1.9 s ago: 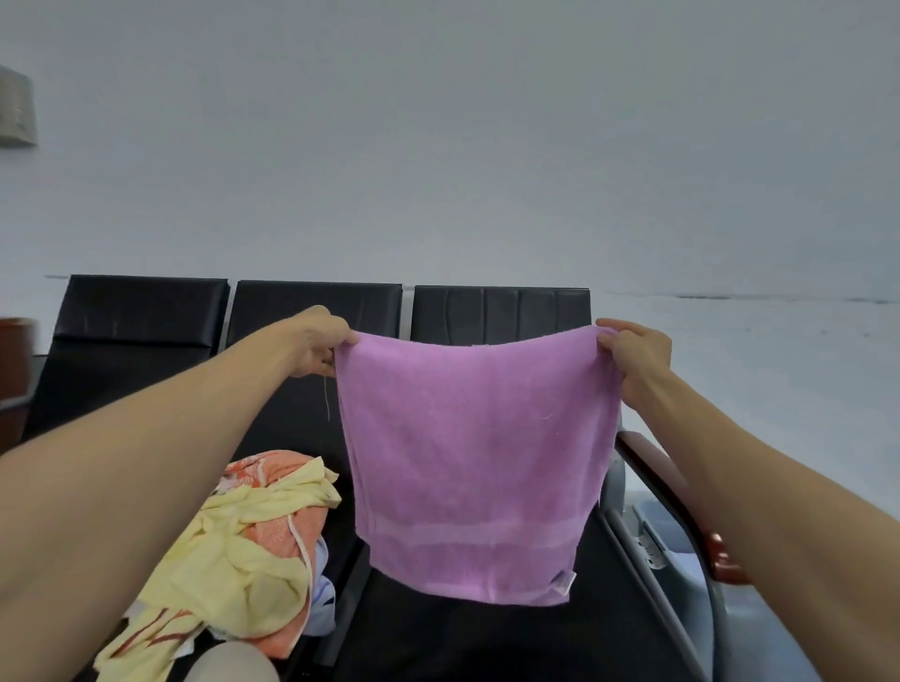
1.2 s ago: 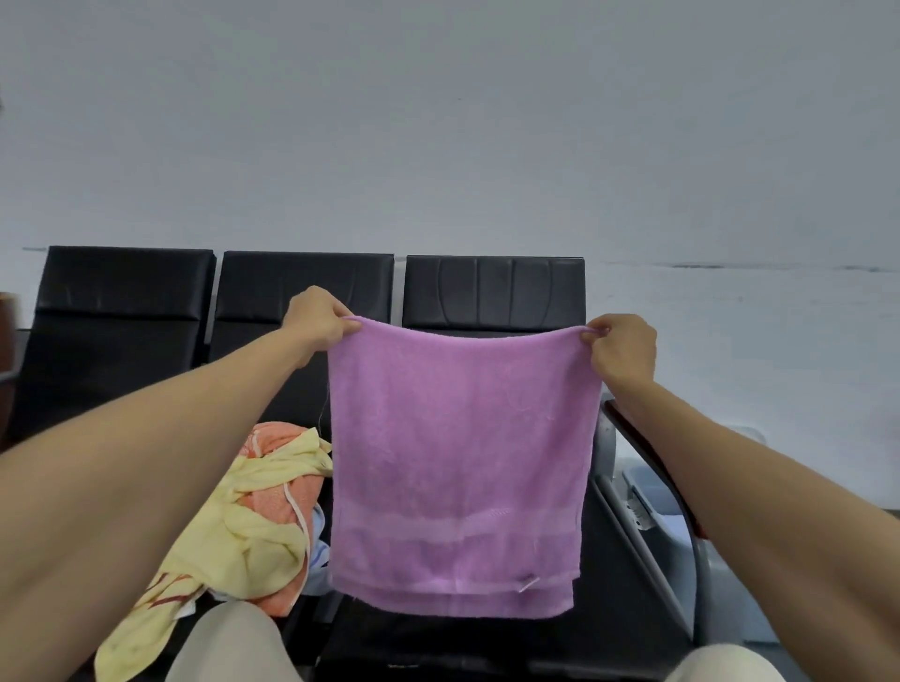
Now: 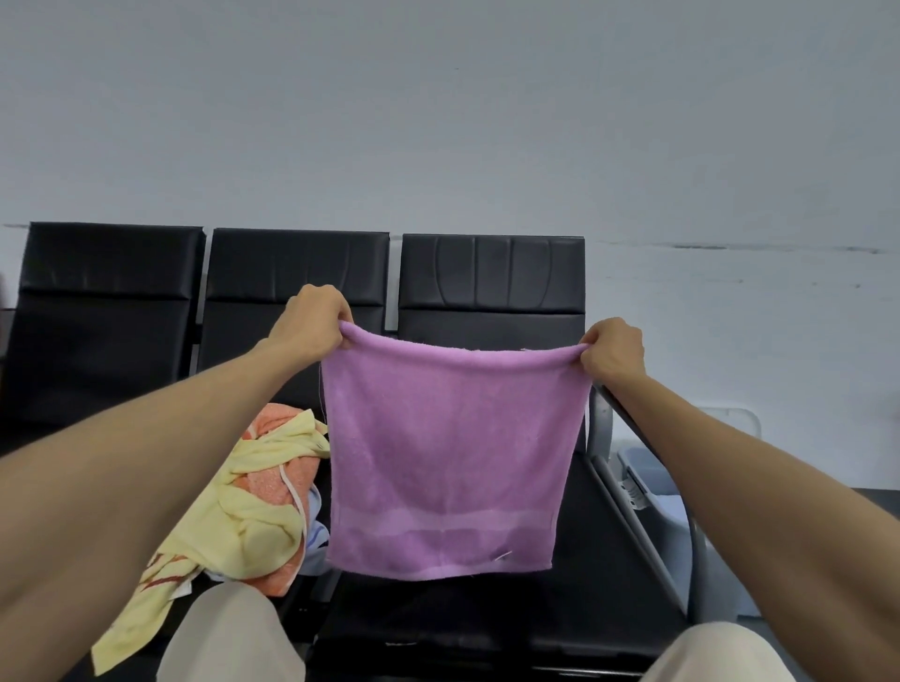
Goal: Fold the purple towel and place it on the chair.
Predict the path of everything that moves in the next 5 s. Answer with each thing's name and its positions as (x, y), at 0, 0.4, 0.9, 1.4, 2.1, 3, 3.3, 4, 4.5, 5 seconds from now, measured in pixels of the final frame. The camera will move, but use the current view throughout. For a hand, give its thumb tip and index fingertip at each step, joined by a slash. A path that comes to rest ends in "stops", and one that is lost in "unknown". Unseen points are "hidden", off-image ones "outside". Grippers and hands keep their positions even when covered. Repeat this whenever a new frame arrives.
purple towel: (450, 461) (456, 459) (468, 484) (469, 518) (469, 533) (469, 553) (491, 552) (525, 556) (512, 548) (476, 494)
left hand: (336, 329)/(346, 332) (361, 307)/(356, 308) (373, 330)/(365, 331) (393, 461)/(390, 464) (386, 547)/(382, 544) (390, 548)/(385, 539) (431, 486)/(432, 502) (548, 529)/(557, 545) (467, 544)/(485, 539) (451, 505)/(471, 517)
right hand: (603, 354)/(582, 352) (573, 325)/(585, 331) (576, 338)/(581, 342) (545, 439)/(546, 450) (572, 549)/(571, 536) (561, 586)/(557, 573) (546, 541)/(558, 562) (557, 517)/(548, 547) (522, 511)/(540, 517) (501, 450)/(487, 462)

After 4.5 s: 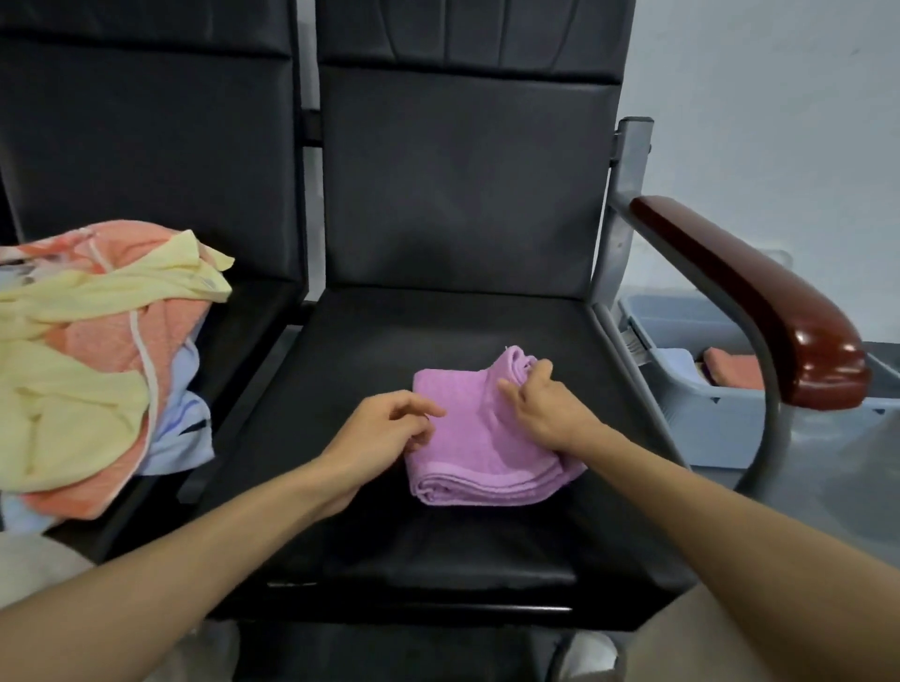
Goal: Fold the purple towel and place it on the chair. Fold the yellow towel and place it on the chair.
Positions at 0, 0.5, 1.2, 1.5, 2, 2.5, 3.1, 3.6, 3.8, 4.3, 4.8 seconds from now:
purple towel: (481, 433) (422, 360) (370, 300) (366, 309) (290, 305) stops
plain yellow towel: (63, 352) (63, 352) (63, 352) (63, 352) (63, 352) (37, 384) (139, 418) (156, 408) (168, 413) (169, 417) (164, 369)
left hand: (413, 428)/(441, 422) (388, 375)/(420, 391) (342, 301)/(344, 294) (331, 313)/(312, 294) (98, 310)/(125, 290) (25, 376)/(32, 377) (87, 366)/(102, 366) outside outside outside outside
right hand: (501, 380)/(526, 387) (473, 290)/(449, 309) (415, 294)/(419, 278) (406, 318)/(425, 291) (212, 332)/(210, 317) (114, 370)/(109, 369) (91, 318)/(110, 360) (109, 388)/(59, 393) (108, 355)/(122, 378) (101, 316)/(114, 328) (119, 158)/(145, 169)

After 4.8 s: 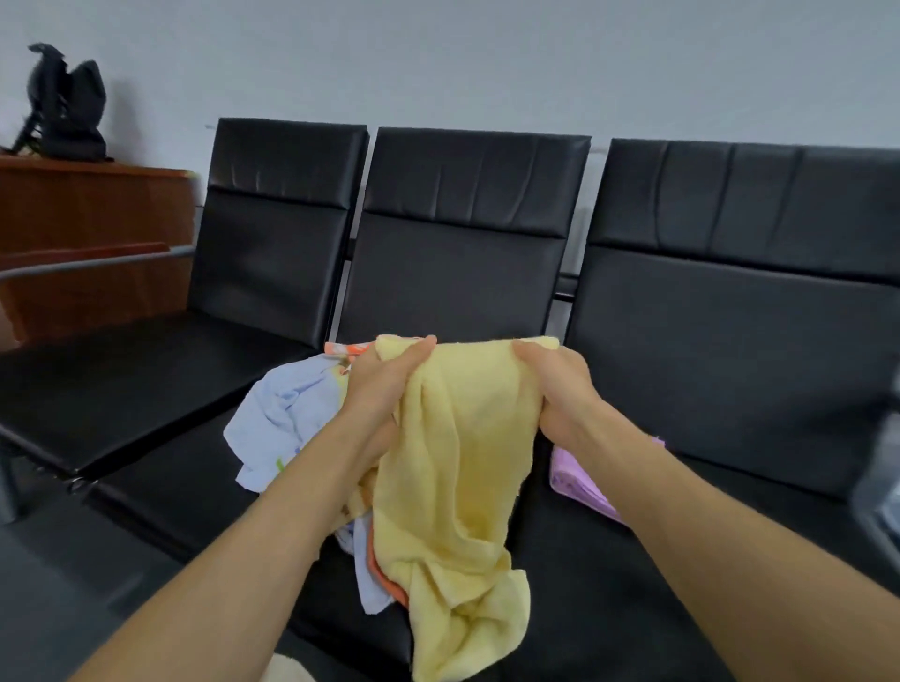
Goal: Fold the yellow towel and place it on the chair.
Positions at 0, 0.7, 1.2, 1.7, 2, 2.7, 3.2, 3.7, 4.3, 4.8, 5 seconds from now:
plain yellow towel: (453, 485) (716, 424) (776, 472) (746, 446) (690, 471) (740, 528) (712, 482) (731, 469) (702, 547) (669, 594) (672, 604)
left hand: (434, 342)/(423, 345) (807, 214)/(712, 206) (791, 162)/(783, 213) (681, 68)/(629, 140) (622, 105)/(607, 104) (625, 211)/(607, 187) (622, 214)/(600, 201) (644, 149)/(614, 170) (599, 322)/(599, 331) (580, 471)/(584, 479) (570, 543)/(570, 548)
right hand: (510, 347)/(513, 351) outside outside outside outside outside outside outside outside (856, 522)/(861, 554) (878, 603)/(882, 631)

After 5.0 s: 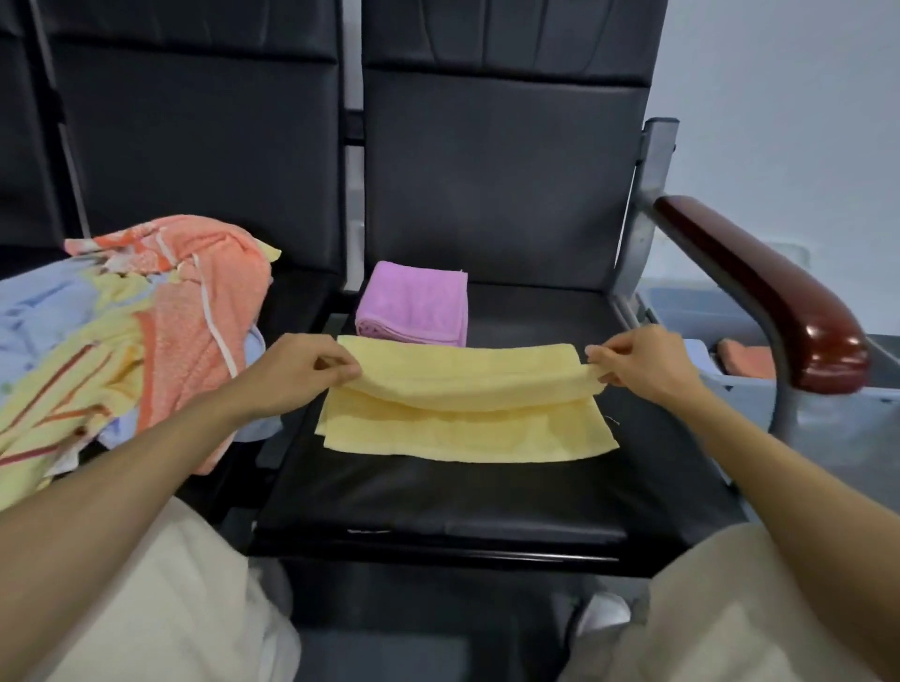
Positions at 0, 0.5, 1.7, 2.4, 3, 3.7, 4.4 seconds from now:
plain yellow towel: (467, 398) (458, 403) (505, 426) (521, 429) (502, 396) (478, 365) (423, 305)
left hand: (354, 370)/(357, 374) (345, 436)/(331, 446) (463, 342)/(471, 347) (548, 373)/(551, 376) (472, 367)/(472, 377) (421, 356)/(429, 334) (372, 282)/(379, 257)
right hand: (590, 347)/(593, 366) (581, 419)/(589, 430) (581, 403)/(574, 417) (579, 360)/(564, 391) (520, 323)/(519, 335) (526, 329)/(514, 323) (454, 285)/(454, 284)

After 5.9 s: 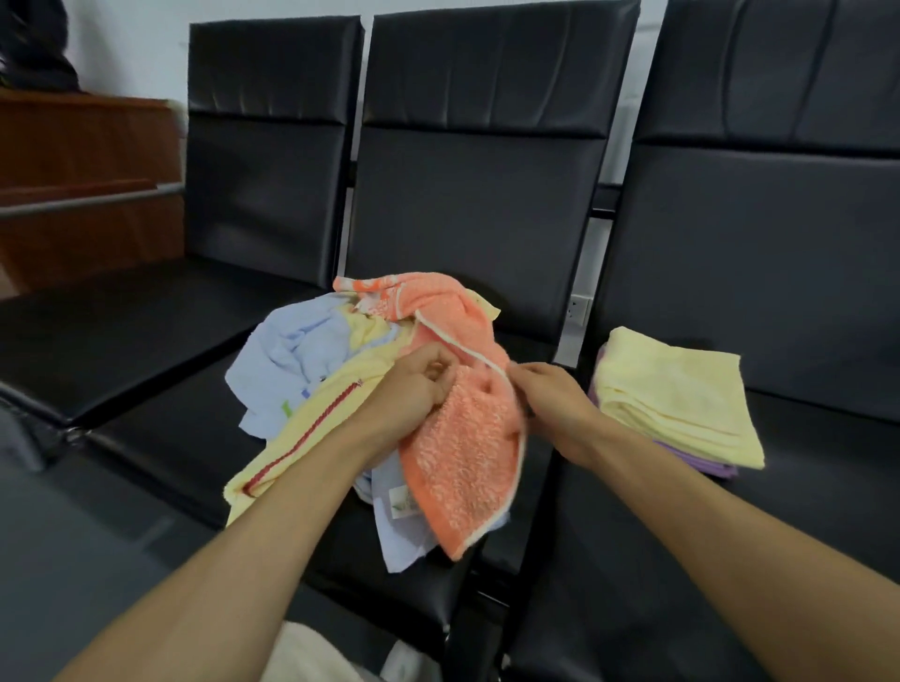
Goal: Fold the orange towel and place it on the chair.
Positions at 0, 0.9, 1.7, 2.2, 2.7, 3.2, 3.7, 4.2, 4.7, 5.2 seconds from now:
orange towel: (461, 415) (486, 481) (501, 453) (727, 308) outside outside (875, 380) (884, 372) outside (890, 365)
left hand: (444, 385)/(463, 381) (466, 381)/(460, 378) (451, 315)/(435, 290) outside outside outside outside outside outside outside
right hand: (499, 363)/(492, 394) (517, 390)/(507, 427) (554, 306)/(543, 329) outside unknown

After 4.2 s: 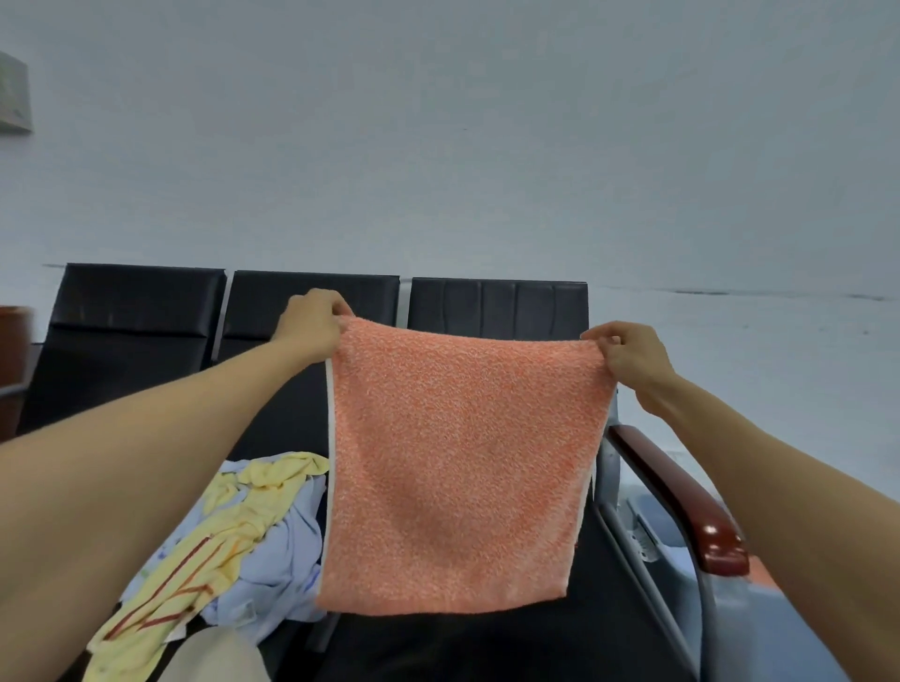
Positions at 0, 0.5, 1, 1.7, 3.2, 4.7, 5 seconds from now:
orange towel: (461, 468) (478, 494) (469, 467) (472, 531) (473, 617) (534, 626) (534, 627)
left hand: (344, 316)/(348, 315) (374, 374)/(375, 365) (372, 349)/(366, 342) (370, 376)/(368, 385) (387, 623)/(381, 636) (550, 581)/(552, 574) (559, 601)/(567, 615)
right hand: (603, 341)/(580, 339) (574, 387)/(579, 395) (589, 369)/(581, 364) (581, 384)/(578, 396) (562, 651)/(568, 657) (578, 595)/(572, 605) (578, 601)/(575, 615)

